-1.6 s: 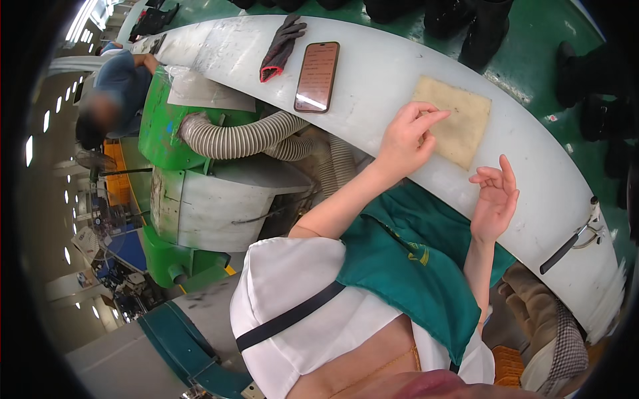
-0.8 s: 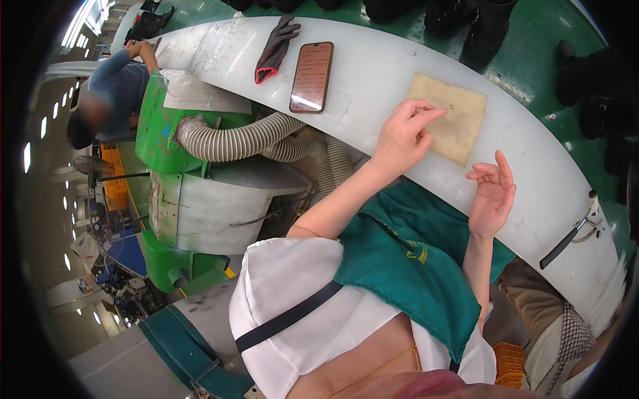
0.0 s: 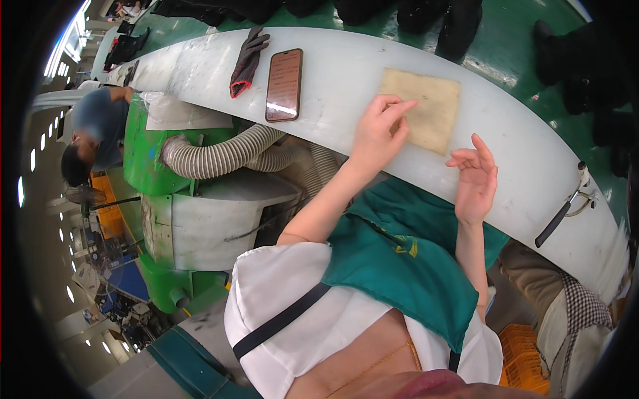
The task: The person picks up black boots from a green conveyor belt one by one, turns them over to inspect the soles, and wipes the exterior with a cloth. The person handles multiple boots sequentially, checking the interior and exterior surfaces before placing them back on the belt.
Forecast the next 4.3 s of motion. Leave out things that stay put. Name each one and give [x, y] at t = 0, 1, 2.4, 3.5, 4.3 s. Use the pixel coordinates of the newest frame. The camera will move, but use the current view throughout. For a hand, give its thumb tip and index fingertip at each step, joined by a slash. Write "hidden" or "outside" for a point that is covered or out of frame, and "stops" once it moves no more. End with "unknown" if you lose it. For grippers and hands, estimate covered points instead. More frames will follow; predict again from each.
black buckled boot: [569, 60] [530, 26] [539, 118] [543, 154] [511, 220]
left hand: [402, 123]/[414, 104] [406, 124]/[412, 108] [461, 142]/[459, 88] [479, 150]/[483, 105] [489, 130]/[489, 98]
right hand: [495, 167]/[472, 135] [524, 28]/[516, 30] [472, 179]/[513, 145] [479, 178]/[489, 153] [473, 207]/[501, 183]

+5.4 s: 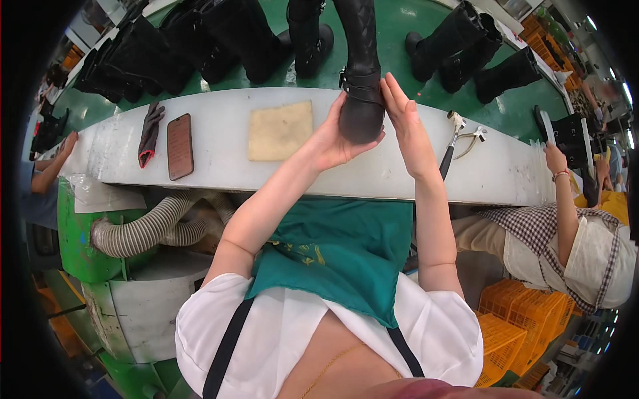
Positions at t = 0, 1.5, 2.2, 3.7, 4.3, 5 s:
black buckled boot: [360, 70] [425, 31] stops
black buckled boot: [310, 38] [310, 38] [332, 10] [438, 137] [415, 141] [413, 148]
left hand: [341, 94]/[376, 108] [355, 148]/[360, 125] [335, 157]/[342, 136] [375, 115]/[389, 98] [391, 61]/[411, 72] [385, 59]/[415, 63]
right hand: [416, 100]/[390, 77] [415, 41]/[422, 41] [319, 37]/[350, 32] [467, 182]/[450, 159] [465, 180]/[447, 160] [463, 173]/[444, 156]

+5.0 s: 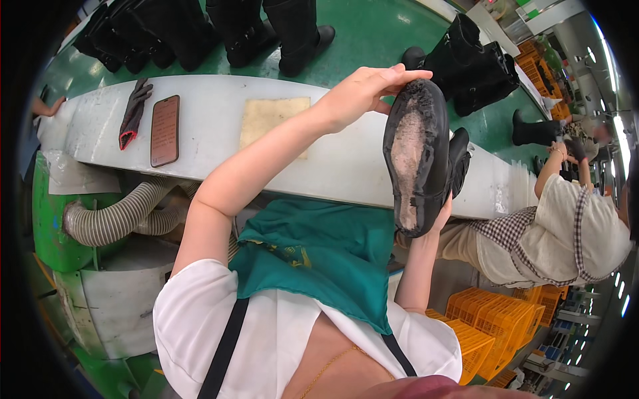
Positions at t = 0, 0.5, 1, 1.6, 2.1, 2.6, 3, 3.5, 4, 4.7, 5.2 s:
black buckled boot: [423, 160] [419, 158] [418, 163] [425, 170] [426, 167] [437, 179] [439, 191] [448, 208] [435, 209] [446, 163] [444, 19]
left hand: [405, 70]/[429, 78] [398, 100]/[416, 82] [385, 83]/[400, 81] [392, 79]/[404, 77] [402, 73]/[405, 81] [429, 100]/[430, 98] [434, 122]/[436, 116] [395, 115]/[419, 91] [397, 88]/[408, 71] [360, 85]/[381, 69] [357, 96]/[346, 98]
right hand: [449, 184]/[432, 166] [452, 187]/[436, 168] [454, 187]/[439, 172] [458, 194]/[443, 175] unknown

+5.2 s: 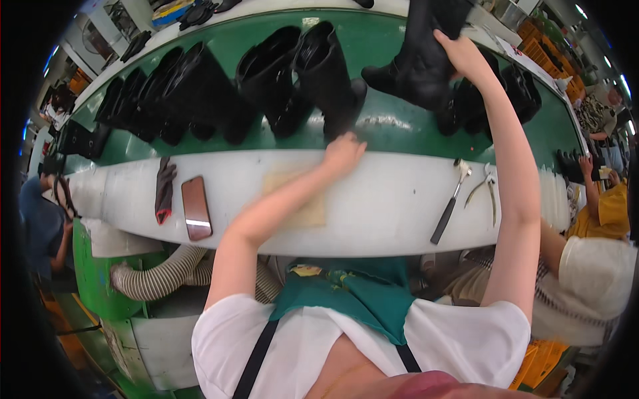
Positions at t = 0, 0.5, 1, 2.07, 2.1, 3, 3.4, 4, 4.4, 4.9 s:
black buckled boot: [424, 55] [428, 4] outside hidden hidden hidden hidden [388, 0] [388, 0] hidden
black buckled boot: [329, 80] [329, 80] [329, 80] [350, 108] [349, 110] [479, 208] [462, 241] [441, 228] [435, 225] [409, 111]
left hand: [364, 146]/[355, 148] [369, 173]/[360, 175] [369, 182]/[361, 178] [361, 170]/[358, 171] [361, 172]/[357, 173] [410, 165]/[422, 155] [385, 173]/[423, 176] [351, 167]/[382, 169] [353, 172]/[368, 164] [374, 148]/[399, 160]
right hand: [435, 31]/[442, 53] [429, 6]/[435, 17] outside [390, 65]/[382, 67] [382, 68]/[369, 73] [512, 153]/[500, 192] [495, 191]/[485, 225] [472, 178]/[460, 215] [455, 171]/[438, 211] [448, 153]/[421, 128]

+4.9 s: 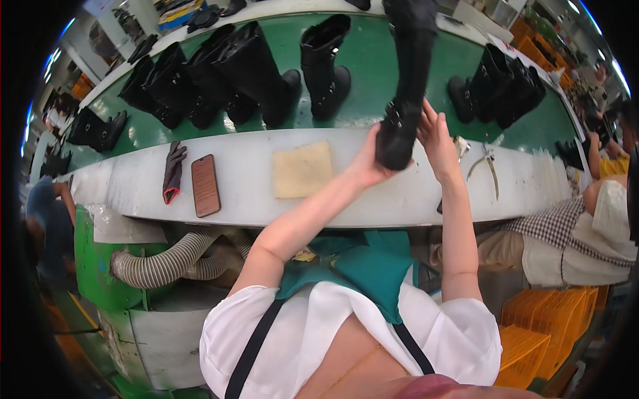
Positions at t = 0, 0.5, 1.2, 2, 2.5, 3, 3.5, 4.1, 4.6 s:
black buckled boot: [406, 85] [391, 96] [453, 115] [437, 96] [422, 108] [455, 86] [430, 78] [450, 85] [450, 85]
black buckled boot: [326, 68] [326, 68] [326, 68] [326, 68] [326, 68] [326, 68] [326, 68] [326, 68] [403, 62]
left hand: [378, 122]/[402, 133] [372, 115]/[395, 122] [412, 131]/[400, 98] [379, 128]/[381, 116] [363, 105]/[374, 98] [370, 122]/[378, 118] unknown
right hand: [445, 112]/[419, 99] [442, 128]/[417, 112] [470, 140]/[451, 122] [463, 112]/[444, 105] [445, 128]/[425, 119] [457, 89]/[445, 87] [421, 92]/[432, 88] [335, 90]/[374, 60] [417, 69]/[410, 69]

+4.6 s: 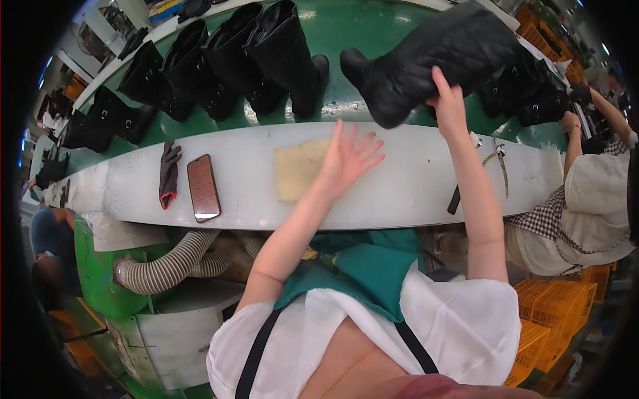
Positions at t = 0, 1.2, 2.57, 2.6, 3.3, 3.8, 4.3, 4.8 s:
black buckled boot: [431, 68] [373, 198] [449, 85] stops
black buckled boot: [290, 58] [290, 58] [309, 56] [308, 53] [447, 165] [434, 195] [411, 133] [375, 113]
left hand: [341, 123]/[359, 124] [312, 115]/[360, 98] [309, 62]/[304, 70] [305, 58]/[302, 69] [422, 226]/[441, 201] [375, 157]/[357, 120] [361, 150]/[385, 156] [344, 129]/[382, 137]
right hand: [435, 68]/[426, 65] [389, 189]/[375, 176] [399, 106]/[404, 108] [397, 113]/[399, 117] [448, 115]/[446, 150] [457, 173]/[447, 194] [421, 83]/[401, 85] [421, 92]/[395, 77]

